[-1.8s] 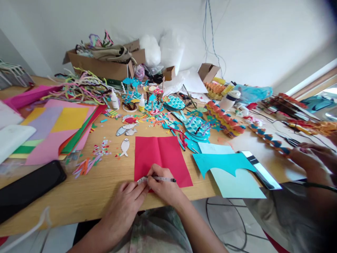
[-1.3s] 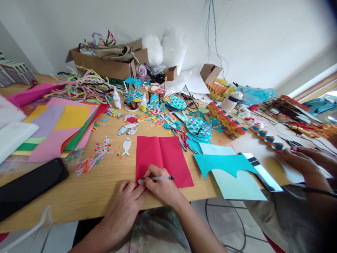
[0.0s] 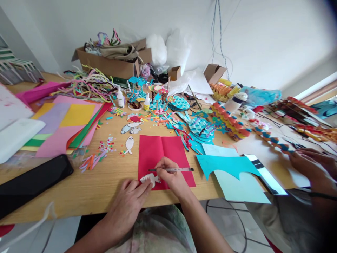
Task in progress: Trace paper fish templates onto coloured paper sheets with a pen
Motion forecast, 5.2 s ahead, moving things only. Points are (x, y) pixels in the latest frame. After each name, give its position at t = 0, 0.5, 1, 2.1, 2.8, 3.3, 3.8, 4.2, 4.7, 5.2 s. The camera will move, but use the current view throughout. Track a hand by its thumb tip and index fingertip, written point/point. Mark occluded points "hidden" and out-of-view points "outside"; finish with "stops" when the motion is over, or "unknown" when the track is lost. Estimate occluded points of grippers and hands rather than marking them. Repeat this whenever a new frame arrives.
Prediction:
clear pen with black tip: (172, 169) (174, 187) (169, 185) (171, 179) (171, 182) (178, 189) (170, 191) (164, 195) stops
wide white paper fish template: (150, 179) (150, 180) (151, 179) (150, 155) (149, 150) stops
left hand: (143, 195)/(153, 186) (140, 193)/(151, 187) (142, 192)/(152, 185) (143, 157)/(152, 153) (142, 160)/(150, 156) (142, 170)/(148, 173) (137, 180)/(143, 178) (137, 184)/(144, 176) stops
right hand: (157, 171)/(157, 172) (163, 178)/(159, 175) (161, 180)/(156, 173) (164, 178)/(163, 164) (165, 182)/(163, 167) (166, 177)/(161, 175) (157, 182)/(156, 186) (153, 185)/(150, 186) stops

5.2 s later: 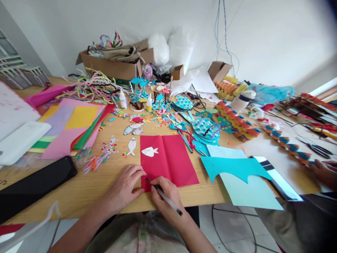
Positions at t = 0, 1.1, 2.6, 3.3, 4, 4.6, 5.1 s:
right hand: (155, 187)/(151, 187) (157, 187)/(153, 187) (157, 188)/(154, 190) (157, 188)/(154, 190) (157, 190)/(155, 193) (156, 189)/(151, 190) (155, 189)/(151, 190)

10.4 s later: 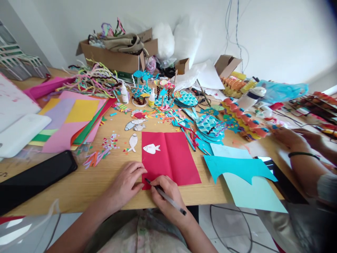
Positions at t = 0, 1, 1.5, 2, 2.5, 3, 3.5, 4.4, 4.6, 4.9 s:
clear pen with black tip: (166, 196) (165, 196) (166, 196) (166, 196) (196, 205) (211, 227) (201, 215) (191, 194) stops
left hand: (138, 180)/(148, 173) (138, 180)/(148, 174) (138, 180)/(148, 174) (137, 180)/(148, 174) (139, 180)/(148, 174) (137, 174)/(143, 173) (135, 170)/(141, 170) (144, 154)/(153, 148) (133, 136)/(140, 131) (135, 130)/(139, 127)
right hand: (154, 187)/(151, 189) (155, 187)/(151, 189) (155, 187)/(151, 189) (155, 187)/(151, 189) (178, 193)/(178, 196) (190, 209)/(190, 214) (189, 203)/(189, 207) (183, 185)/(178, 181) stops

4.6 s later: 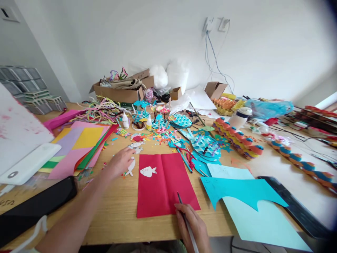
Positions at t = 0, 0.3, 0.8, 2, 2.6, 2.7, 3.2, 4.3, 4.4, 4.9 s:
clear pen with black tip: (187, 223) (186, 222) (185, 221) (183, 218) (183, 217) (183, 217) (183, 218) (167, 180) (163, 174) (158, 174)
pale blue paper fish template: (136, 145) (136, 145) hidden (136, 143) (137, 144) hidden hidden hidden (144, 186) (148, 189)
left hand: (131, 159)/(138, 154) (133, 153)/(138, 150) (137, 151)/(138, 150) (132, 147)/(137, 139) (135, 146)/(137, 142) (135, 146)/(137, 142) (136, 146)/(136, 146) unknown
right hand: (179, 212)/(174, 207) (179, 213)/(174, 208) (179, 214)/(173, 208) (180, 214)/(173, 207) (180, 215)/(173, 206) (180, 214)/(173, 207) (181, 215)/(174, 207) (162, 177)/(157, 170) (158, 175)/(154, 167) (156, 172)/(151, 169)

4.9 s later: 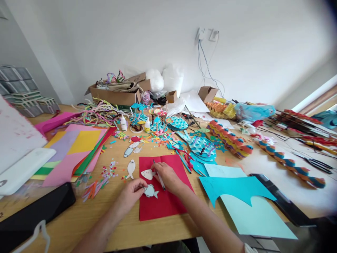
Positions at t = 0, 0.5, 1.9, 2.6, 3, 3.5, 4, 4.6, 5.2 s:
clear pen with black tip: (159, 176) (160, 165) (157, 189) (156, 190) (155, 190) (163, 186) (186, 198) (165, 194) (165, 192)
wide white paper fish template: (148, 174) (149, 164) (149, 155) stops
left hand: (147, 191)/(146, 188) (146, 190)/(146, 188) (133, 186)/(139, 188) (131, 190)/(145, 190) (134, 189)/(147, 191) (140, 191)/(151, 192) (137, 192)/(151, 193) (138, 192)/(152, 193) (141, 194)/(153, 192)
right hand: (156, 174)/(152, 171) (156, 165)/(153, 159) (156, 184)/(151, 183) (157, 184)/(151, 183) (157, 184)/(151, 183) (162, 180)/(159, 178) (180, 188)/(180, 188) (164, 190)/(160, 186) (159, 186)/(158, 184)

